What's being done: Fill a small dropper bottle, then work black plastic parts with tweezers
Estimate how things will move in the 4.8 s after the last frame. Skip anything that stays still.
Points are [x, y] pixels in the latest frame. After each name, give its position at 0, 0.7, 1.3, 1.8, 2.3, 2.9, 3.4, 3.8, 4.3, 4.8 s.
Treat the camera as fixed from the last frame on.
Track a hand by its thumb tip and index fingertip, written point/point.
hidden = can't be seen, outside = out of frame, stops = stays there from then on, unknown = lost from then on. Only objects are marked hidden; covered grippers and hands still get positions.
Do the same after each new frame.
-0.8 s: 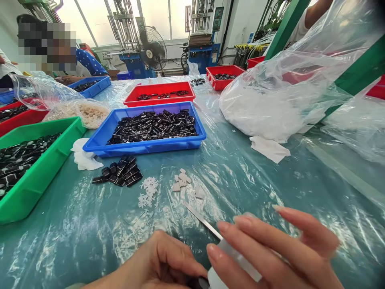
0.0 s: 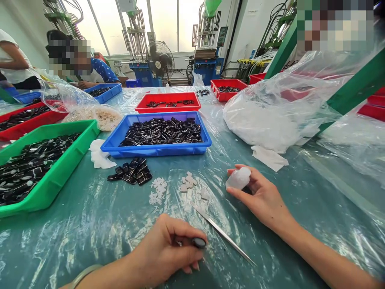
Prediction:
small black plastic shell: [197, 242] [200, 250] [198, 242] [196, 240] [197, 239] [195, 238] [167, 192] [145, 173] [166, 198] [188, 234]
left hand: [206, 257]/[211, 248] [205, 265]/[213, 251] [206, 254]/[219, 255] [206, 250]/[216, 257] [205, 250]/[218, 253] [205, 249]/[213, 256] [174, 199]/[177, 197] [152, 178]/[158, 175] [173, 210]/[179, 207] [194, 247]/[201, 246]
right hand: [230, 183]/[236, 166] [207, 195]/[206, 202] [208, 244]/[201, 251] [213, 248]/[193, 240] unknown

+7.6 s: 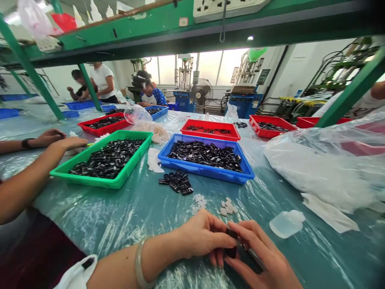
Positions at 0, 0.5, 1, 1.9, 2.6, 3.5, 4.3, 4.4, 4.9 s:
small translucent dropper bottle: [286, 224] [286, 224] [286, 224] [286, 224] [286, 224] [286, 224] [289, 223] [288, 230] [278, 249]
small black plastic shell: [231, 243] [156, 161] [131, 151] hidden hidden hidden hidden hidden hidden
small black plastic shell: hidden hidden hidden [230, 231] [238, 229] [229, 215] [249, 247] [251, 253] [257, 266]
left hand: [239, 241]/[234, 252] [158, 159]/[158, 154] [146, 158]/[146, 155] [225, 235]/[233, 242] [239, 216]/[241, 236] [239, 222]/[243, 223] [261, 262]/[257, 262] [265, 271]/[257, 272] [268, 283]/outside

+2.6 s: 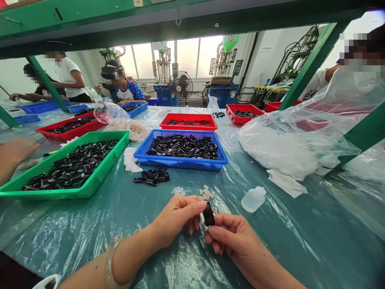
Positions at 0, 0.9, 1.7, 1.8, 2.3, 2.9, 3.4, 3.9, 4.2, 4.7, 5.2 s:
small translucent dropper bottle: [253, 199] [253, 199] [253, 199] [252, 206] [241, 225] [238, 233] [241, 236] [238, 235] [237, 234] [241, 238] [241, 238]
small black plastic shell: [208, 214] [200, 203] [218, 229] [220, 234] [225, 244] [226, 247] stops
left hand: [208, 202]/[212, 220] [208, 208]/[213, 207] [227, 240]/[226, 241] [230, 247]/[226, 250] [233, 258]/[231, 269] [233, 259]/[230, 273] [231, 258]/[230, 272] [234, 263]/[230, 274] stops
right hand: [205, 227]/[206, 232] [265, 195]/[275, 176] [242, 202]/[239, 188] [245, 206]/[238, 190] [252, 216]/[232, 207] [253, 228]/[230, 214] [256, 230]/[232, 218] [256, 230]/[230, 218] [255, 229]/[231, 217] [255, 231]/[233, 220] [252, 229]/[231, 218]

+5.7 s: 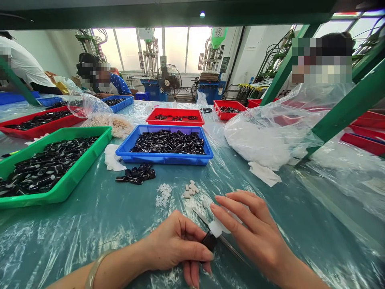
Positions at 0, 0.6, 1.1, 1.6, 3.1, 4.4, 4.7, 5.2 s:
small translucent dropper bottle: [218, 226] [222, 227] [219, 226] [235, 187] stops
small black plastic shell: [209, 242] [208, 237] [210, 242] [197, 223] [195, 212] [202, 230] [202, 230] [163, 174]
left hand: [215, 255]/[210, 268] [215, 251]/[211, 262] [217, 255]/[213, 267] [209, 230]/[209, 222] [203, 218]/[208, 217] [208, 239]/[211, 248] [208, 237]/[208, 246] [169, 176]/[173, 179]
right hand: [234, 220]/[214, 210] [233, 215]/[214, 209] [230, 214]/[212, 209] [224, 189]/[227, 178] [210, 208]/[199, 213] [208, 228]/[198, 236] [207, 226]/[197, 234] [182, 214]/[174, 219]

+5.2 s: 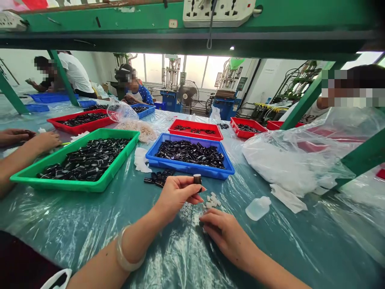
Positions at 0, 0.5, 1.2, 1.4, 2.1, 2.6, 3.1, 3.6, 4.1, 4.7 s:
small black plastic shell: [197, 181] [206, 191] [229, 246] [229, 245] [226, 238] [224, 236] [229, 240] [228, 239] [225, 227] [225, 222]
small pale oval insert: hidden [209, 205] [236, 246] [236, 244] [232, 235] [229, 233] [236, 238] [231, 234] [229, 216] hidden
left hand: [205, 184]/[205, 187] [214, 196]/[214, 199] [235, 256]/[236, 265] [233, 253]/[234, 263] [228, 245]/[226, 254] [226, 242]/[228, 252] [234, 248]/[235, 257] [233, 252]/[237, 256] [233, 245]/[239, 235] [226, 234]/[238, 221]
right hand: [208, 223]/[200, 227] [209, 212]/[208, 221] [239, 243]/[241, 250] [236, 241]/[239, 248] [232, 229]/[231, 236] [231, 228]/[231, 235] [236, 228]/[233, 237] [231, 227]/[230, 234] [234, 227]/[225, 211] [223, 242]/[222, 210]

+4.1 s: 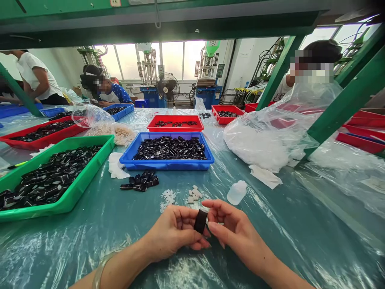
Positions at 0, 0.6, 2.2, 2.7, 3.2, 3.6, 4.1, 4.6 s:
small black plastic shell: hidden hidden hidden [141, 187] [184, 218] [198, 228] [198, 223] [196, 225]
left hand: [208, 240]/[214, 227] [200, 229]/[213, 212] [71, 153]/[76, 153] [144, 183]/[142, 184] [182, 221]/[189, 216] [199, 216]/[196, 216] [202, 212]/[200, 229] [202, 214]/[197, 232]
right hand: [207, 222]/[201, 205] [201, 236]/[199, 204] unknown

